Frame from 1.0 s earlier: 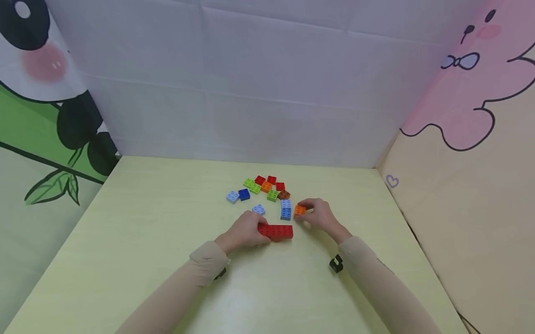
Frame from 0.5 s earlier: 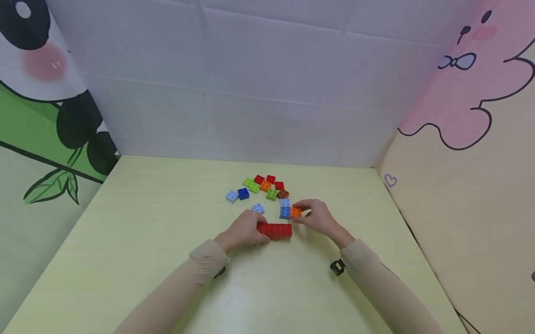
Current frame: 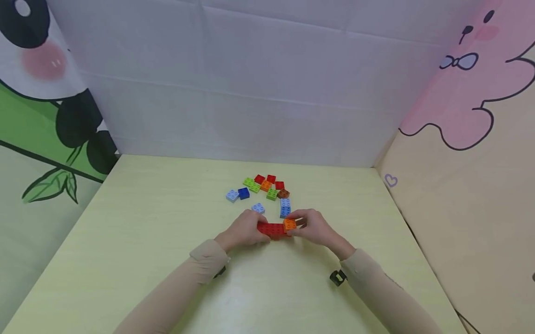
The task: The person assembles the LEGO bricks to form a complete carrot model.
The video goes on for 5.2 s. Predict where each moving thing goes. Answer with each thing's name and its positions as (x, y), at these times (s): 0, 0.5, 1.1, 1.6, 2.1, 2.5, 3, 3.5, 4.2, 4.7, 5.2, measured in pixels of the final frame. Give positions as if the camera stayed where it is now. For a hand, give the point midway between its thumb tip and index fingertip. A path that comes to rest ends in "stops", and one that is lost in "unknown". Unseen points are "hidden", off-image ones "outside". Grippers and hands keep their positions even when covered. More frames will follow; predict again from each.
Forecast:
right hand: (278, 225) (277, 226) (276, 228) (275, 229) (276, 228) (275, 230) (277, 230) (277, 230) (287, 226) (286, 217) (282, 231)

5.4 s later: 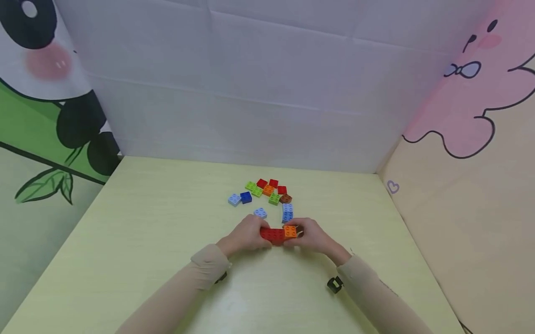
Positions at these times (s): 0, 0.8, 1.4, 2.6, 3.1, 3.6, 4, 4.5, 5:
light blue square brick: (234, 199) (234, 199) hidden (234, 202) (241, 211) (251, 221) (254, 229) stops
left hand: (264, 239) (265, 238) (250, 208) (227, 202) (237, 210) (246, 222) (250, 228) stops

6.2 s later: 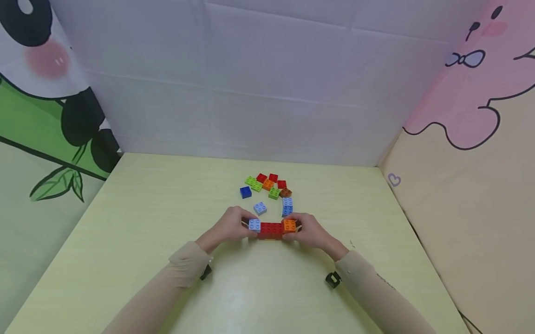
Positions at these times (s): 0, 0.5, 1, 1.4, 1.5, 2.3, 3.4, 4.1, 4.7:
medium blue square brick: (288, 211) (288, 211) (288, 211) (288, 211) (288, 211) (288, 211) (288, 214) (278, 214) (277, 224)
left hand: (251, 227) (251, 227) (256, 229) (262, 229) stops
right hand: (274, 227) (274, 228) (274, 228) (275, 228) (275, 229) (285, 214) (283, 214) (269, 215) (268, 225)

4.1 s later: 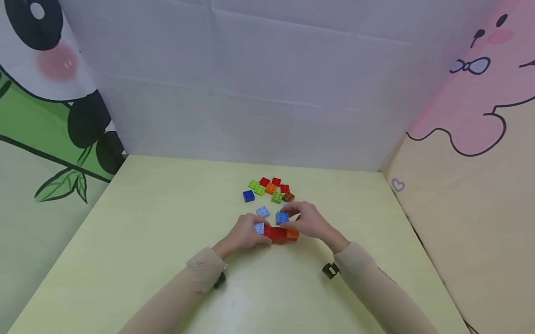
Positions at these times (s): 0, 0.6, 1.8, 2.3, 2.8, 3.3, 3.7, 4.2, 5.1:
medium blue square brick: (282, 218) (281, 229) stops
left hand: (264, 234) (264, 234) (264, 234) (264, 234) (264, 234) (265, 233) (265, 222) (256, 206) (258, 211)
right hand: (273, 219) (271, 229) stops

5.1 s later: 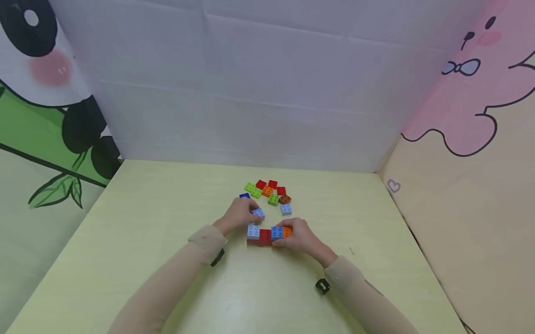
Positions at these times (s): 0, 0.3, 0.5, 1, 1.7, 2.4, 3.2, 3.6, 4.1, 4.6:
light blue square brick: (258, 214) (258, 213) (259, 212) (262, 218) (265, 223) (265, 229) stops
left hand: (255, 214) (254, 214) (256, 213) (260, 217) (262, 222) (261, 229) (262, 234) stops

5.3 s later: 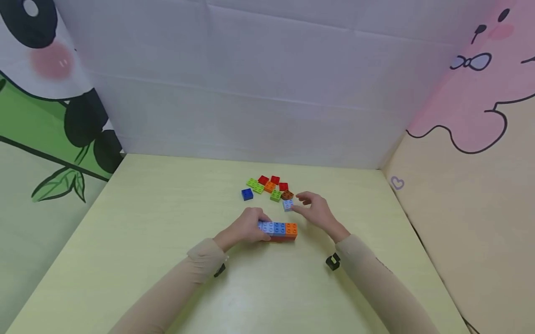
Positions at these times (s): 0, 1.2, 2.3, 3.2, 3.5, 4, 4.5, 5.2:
light blue square brick: (288, 205) (289, 208) (290, 210) (288, 223) stops
right hand: (286, 201) (279, 208) (279, 209) (276, 225) stops

